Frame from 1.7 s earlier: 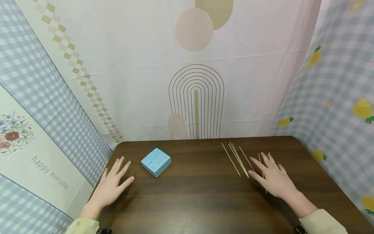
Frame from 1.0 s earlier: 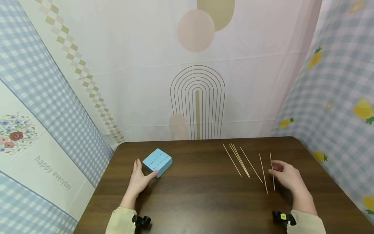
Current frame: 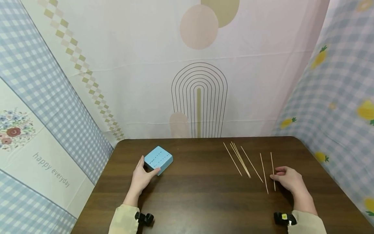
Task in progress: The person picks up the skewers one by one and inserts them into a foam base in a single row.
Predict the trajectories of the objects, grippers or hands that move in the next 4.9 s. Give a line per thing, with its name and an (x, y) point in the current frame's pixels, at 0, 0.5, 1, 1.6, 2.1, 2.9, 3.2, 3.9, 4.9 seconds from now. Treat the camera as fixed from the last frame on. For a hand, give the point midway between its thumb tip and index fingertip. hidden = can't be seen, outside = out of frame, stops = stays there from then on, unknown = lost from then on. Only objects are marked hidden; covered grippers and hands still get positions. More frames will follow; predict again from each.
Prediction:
light blue foam block: (158, 160) (158, 160) (165, 162) (168, 164) (177, 170) hidden hidden (181, 171) (181, 172)
thin bamboo skewer: (273, 172) (273, 172) (273, 171) (274, 172) (274, 172) (275, 172) (275, 173) (275, 173) (284, 170)
left hand: (152, 162) (151, 162) (157, 164) (160, 165) (168, 168) unknown

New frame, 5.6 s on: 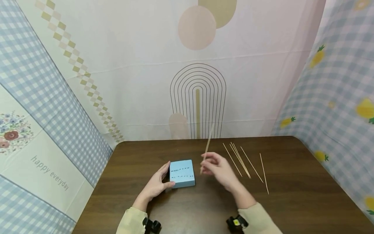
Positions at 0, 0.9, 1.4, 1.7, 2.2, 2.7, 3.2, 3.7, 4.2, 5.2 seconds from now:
thin bamboo skewer: (207, 149) (176, 155) (170, 162) (170, 164) stops
right hand: (204, 160) (174, 166) (172, 171) (172, 173) (172, 174) (173, 175) (172, 175) (173, 175) (173, 175) (178, 173)

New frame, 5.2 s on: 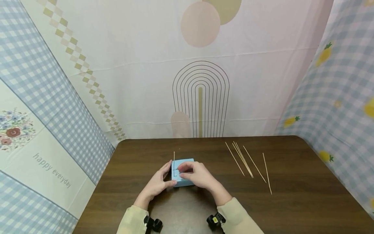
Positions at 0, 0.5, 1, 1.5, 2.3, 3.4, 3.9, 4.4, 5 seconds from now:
thin bamboo skewer: (267, 174) (267, 174) (267, 174) (267, 174) (268, 174) (268, 169) (263, 163) (257, 155) (217, 154)
right hand: (180, 172) (215, 166) (256, 166) (267, 169) (268, 171) (270, 164) (262, 161) (253, 155) (215, 156)

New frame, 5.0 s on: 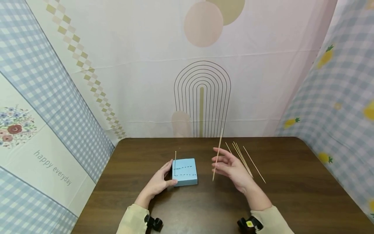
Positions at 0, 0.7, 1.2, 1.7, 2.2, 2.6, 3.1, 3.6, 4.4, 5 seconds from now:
thin bamboo skewer: (218, 154) (184, 153) (178, 159) (180, 159) (179, 162) stops
right hand: (215, 156) (181, 160) (178, 164) (178, 167) (177, 168) stops

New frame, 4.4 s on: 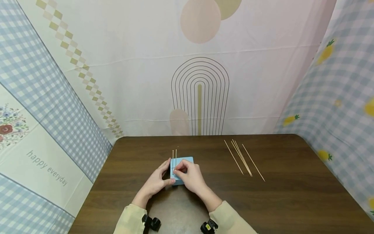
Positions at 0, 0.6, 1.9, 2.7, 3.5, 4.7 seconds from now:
right hand: (176, 171) (175, 170) (181, 170) (205, 165) (255, 161) (257, 165)

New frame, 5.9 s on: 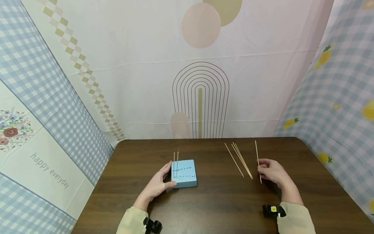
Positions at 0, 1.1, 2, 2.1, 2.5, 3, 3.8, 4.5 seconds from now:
thin bamboo skewer: (258, 162) (237, 152) (207, 146) (203, 146) (188, 153) (185, 156) (183, 161) (182, 163)
right hand: (259, 164) (236, 157) (203, 156) (199, 156) (184, 162) (183, 165) (181, 170) (180, 171)

